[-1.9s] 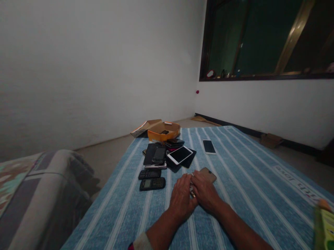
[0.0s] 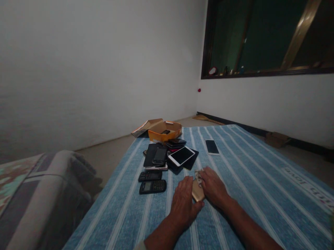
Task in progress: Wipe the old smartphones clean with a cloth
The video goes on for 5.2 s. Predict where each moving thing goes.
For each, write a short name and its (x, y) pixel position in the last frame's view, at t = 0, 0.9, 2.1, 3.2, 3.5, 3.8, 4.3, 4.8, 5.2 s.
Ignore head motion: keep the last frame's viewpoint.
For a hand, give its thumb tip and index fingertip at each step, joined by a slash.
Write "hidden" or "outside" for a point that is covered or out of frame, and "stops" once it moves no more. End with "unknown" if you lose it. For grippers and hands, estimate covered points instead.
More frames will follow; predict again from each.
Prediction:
crumpled white cloth: (199, 178) (197, 190) (201, 194) (192, 192) (193, 195) (198, 193) (197, 195) (195, 193) (197, 191)
left hand: (199, 201)/(195, 179) (199, 203)/(196, 182) (198, 197)/(198, 190) (192, 189)/(189, 196) (192, 190)/(189, 197) (199, 192)/(198, 195) (200, 189)/(201, 196) (198, 187)/(200, 187) (200, 188)/(200, 192)
right hand: (202, 181)/(197, 175) (202, 193)/(191, 185) (202, 195)/(198, 199) (199, 203)/(189, 185) (201, 201)/(188, 186) (202, 197)/(191, 188) (200, 196)/(192, 188) (199, 204)/(188, 190) (200, 196)/(190, 195)

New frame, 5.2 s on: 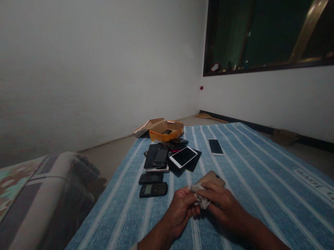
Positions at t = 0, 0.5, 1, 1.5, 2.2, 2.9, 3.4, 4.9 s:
crumpled white cloth: (200, 196) (204, 202) (199, 198) (193, 192) (199, 184) (201, 182) hidden hidden
left hand: (203, 193)/(203, 197) (207, 201)/(209, 211) (204, 194)/(203, 203) (203, 194)/(199, 206) (204, 205)/(200, 189) (202, 206)/(198, 185) (202, 206)/(196, 182) (202, 206)/(196, 183)
right hand: (203, 202)/(192, 200) (212, 206)/(203, 206) (203, 200)/(197, 196) (203, 202)/(192, 195) (204, 196)/(196, 187) (208, 192)/(198, 184) (202, 186)/(195, 184) (202, 185)/(197, 188)

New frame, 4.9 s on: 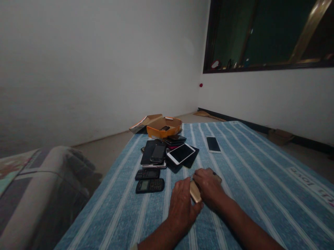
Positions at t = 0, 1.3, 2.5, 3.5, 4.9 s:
left hand: (198, 202)/(192, 180) (196, 203)/(192, 180) (193, 201)/(192, 179) (196, 210)/(194, 180) (193, 219)/(193, 178)
right hand: (198, 181)/(194, 185) (207, 178)/(204, 178) (193, 204)/(180, 198) (194, 205)/(181, 202) (186, 197)/(178, 187)

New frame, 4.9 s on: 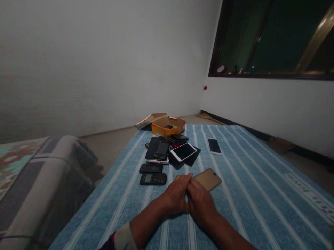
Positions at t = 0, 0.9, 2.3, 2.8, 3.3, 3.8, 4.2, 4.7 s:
crumpled white cloth: hidden (192, 188) (206, 186) (206, 185) (212, 179) (202, 185) (212, 176) (203, 182)
left hand: (192, 212)/(194, 175) (190, 213)/(193, 175) (194, 209)/(195, 177) (194, 206)/(195, 178) (194, 201)/(195, 179) (194, 200)/(196, 180) stops
right hand: (186, 191)/(179, 181) (196, 199)/(186, 189) (209, 189)/(201, 187) (208, 189)/(201, 186) (214, 184)/(207, 181) (207, 192)/(198, 189) (216, 184)/(207, 179) (212, 195)/(200, 184)

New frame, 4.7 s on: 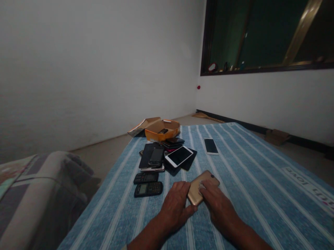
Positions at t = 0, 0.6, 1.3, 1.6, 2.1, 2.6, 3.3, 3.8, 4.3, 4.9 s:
crumpled white cloth: (202, 187) (203, 187) (191, 187) hidden hidden hidden hidden hidden (201, 172) (205, 173)
left hand: (194, 208)/(194, 188) (194, 209)/(194, 188) (194, 208)/(192, 181) (191, 207)/(189, 178) (192, 206)/(190, 178) (190, 207)/(190, 180) (189, 208)/(189, 181) (189, 208)/(189, 181) (188, 210)/(189, 182) (189, 209)/(190, 184)
right hand: (212, 200)/(199, 189) (213, 197)/(201, 188) (196, 197)/(188, 198) (192, 188)/(189, 191) (191, 185)/(190, 188) (199, 181)/(195, 184) (206, 177)/(200, 176) (208, 179)/(201, 174) (207, 174)/(201, 172) (210, 175)/(204, 175)

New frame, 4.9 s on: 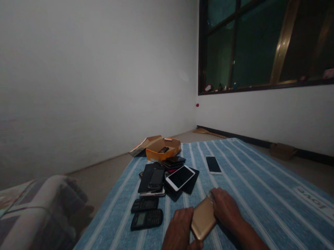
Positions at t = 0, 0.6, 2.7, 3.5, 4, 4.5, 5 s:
crumpled white cloth: (211, 197) (216, 202) (218, 203) (207, 194) (218, 201) (216, 205) (214, 209)
left hand: (196, 246)/(196, 211) (197, 247)/(197, 212) (191, 227)/(196, 216) (191, 229)/(196, 216) (200, 248)/(200, 218) (202, 245)/(201, 218) (203, 240)/(202, 216)
right hand: (218, 199)/(211, 199) (221, 203)/(214, 201) (223, 208)/(214, 206) (213, 194)/(206, 196) (222, 205)/(215, 204) (229, 216)/(220, 214) (226, 220)/(219, 218)

